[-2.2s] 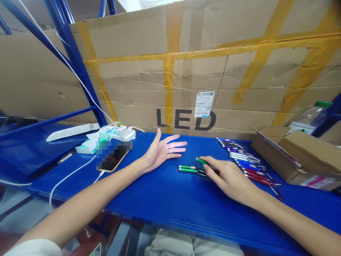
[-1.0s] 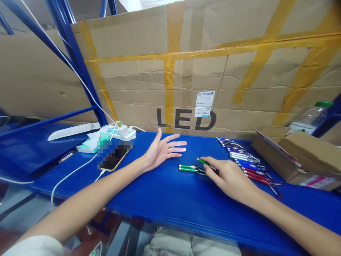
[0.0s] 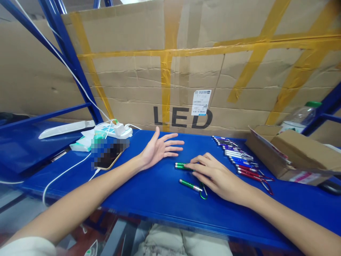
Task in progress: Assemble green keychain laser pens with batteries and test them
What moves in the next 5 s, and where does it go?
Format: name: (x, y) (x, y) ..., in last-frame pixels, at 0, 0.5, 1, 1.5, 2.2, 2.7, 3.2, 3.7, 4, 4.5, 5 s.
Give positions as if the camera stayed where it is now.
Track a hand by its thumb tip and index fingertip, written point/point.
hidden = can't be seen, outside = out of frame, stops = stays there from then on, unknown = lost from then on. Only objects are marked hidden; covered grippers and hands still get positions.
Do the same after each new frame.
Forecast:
green keychain laser pen: (183, 168) (191, 173) (201, 161) (200, 157) (197, 164) (204, 159) (204, 163) (201, 166) (200, 168) (201, 162) (205, 160)
right hand: (194, 173)/(183, 169) (195, 173)/(187, 172) (199, 163)/(202, 164) (198, 161)/(196, 164) (197, 165)/(190, 165) (200, 159)/(194, 160) (200, 162)/(194, 164) (197, 164)/(192, 167) (196, 167)/(190, 170) (199, 163)/(192, 161) (200, 160)/(194, 160)

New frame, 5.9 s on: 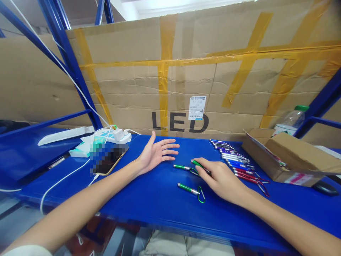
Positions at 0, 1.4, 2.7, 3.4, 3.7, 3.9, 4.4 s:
green keychain laser pen: (200, 166) (195, 168) (201, 163) (195, 171) (199, 163) (193, 173) (190, 181)
right hand: (196, 167)/(190, 166) (194, 171)/(186, 165) (198, 164)/(190, 157) (195, 172)/(186, 168) (197, 164)/(191, 157) (192, 173)/(193, 176) (190, 175)/(181, 170)

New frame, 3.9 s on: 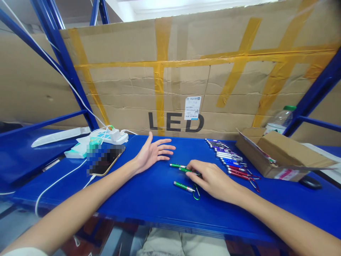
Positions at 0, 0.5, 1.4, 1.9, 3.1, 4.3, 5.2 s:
green keychain laser pen: (189, 171) (185, 179) stops
green keychain laser pen: (178, 166) (177, 166) (193, 161) (196, 160) (194, 167) (193, 166) (195, 163)
right hand: (187, 172)/(188, 174) (186, 173)/(177, 169) (192, 163)/(190, 161) (194, 162)/(187, 157) (191, 168)/(186, 165) (190, 167)/(185, 165) (191, 164)/(186, 160)

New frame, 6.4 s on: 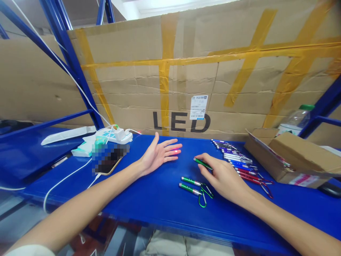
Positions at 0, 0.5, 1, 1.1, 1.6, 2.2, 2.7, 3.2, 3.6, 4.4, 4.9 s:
green keychain laser pen: (203, 164) (202, 164) (198, 164) (197, 164) (197, 170) (200, 166) (198, 169) (197, 173) (199, 170) stops
right hand: (200, 164)/(195, 161) (198, 165)/(191, 160) (199, 168)/(188, 159) (198, 168)/(188, 160) (196, 173)/(185, 161) (198, 168)/(192, 163) (197, 171)/(189, 167) (196, 174)/(188, 170) (197, 170)/(189, 167) (197, 170)/(188, 165) (197, 170)/(188, 164)

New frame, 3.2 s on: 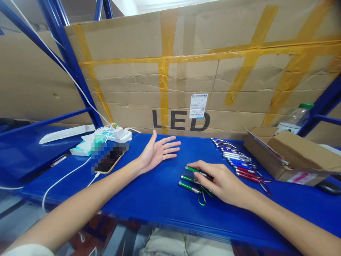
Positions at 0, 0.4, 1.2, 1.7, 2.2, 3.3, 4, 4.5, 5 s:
green keychain laser pen: (189, 188) (189, 188) (189, 188) (189, 188) (189, 188) (189, 188) (187, 179) (174, 162) (165, 153)
green keychain laser pen: (190, 179) (190, 179) (190, 179) (190, 179) (190, 179) (190, 179) (188, 176) (175, 160) (166, 152)
green keychain laser pen: (197, 171) (198, 168) (198, 168) (197, 167) (196, 165) (193, 177) (188, 173) (175, 158) (167, 150)
left hand: (156, 128)/(177, 137) (156, 129)/(177, 137) (157, 128)/(178, 137) (157, 129)/(177, 137) (156, 127)/(175, 135) (190, 179)/(194, 166) (188, 182)/(189, 173) (176, 164)/(176, 158) (167, 155)/(167, 150)
right hand: (195, 173)/(187, 168) (196, 169)/(188, 166) (196, 169)/(187, 164) (196, 168)/(187, 163) (197, 166)/(194, 165) (193, 171)/(190, 172) (200, 164)/(198, 165) (198, 167)/(197, 169) (198, 169)/(197, 170)

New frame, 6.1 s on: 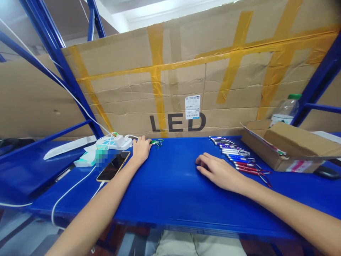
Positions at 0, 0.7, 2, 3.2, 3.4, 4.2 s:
pair of red keychain laser pens: (246, 165) (246, 165) (242, 165) (192, 166) stops
red keychain laser pen: (248, 170) (248, 170) (246, 171) (230, 178) (227, 176) (195, 171)
left hand: (152, 143)/(151, 142) (151, 143)/(153, 142) (160, 146)/(160, 142) (181, 163)/(181, 162) (182, 163)/(182, 162) (188, 171)/(186, 164)
right hand: (199, 166)/(198, 167) (199, 167)/(198, 167) (253, 171)/(253, 167) (232, 182)/(231, 174) (227, 179)/(229, 177) (192, 173)/(191, 162)

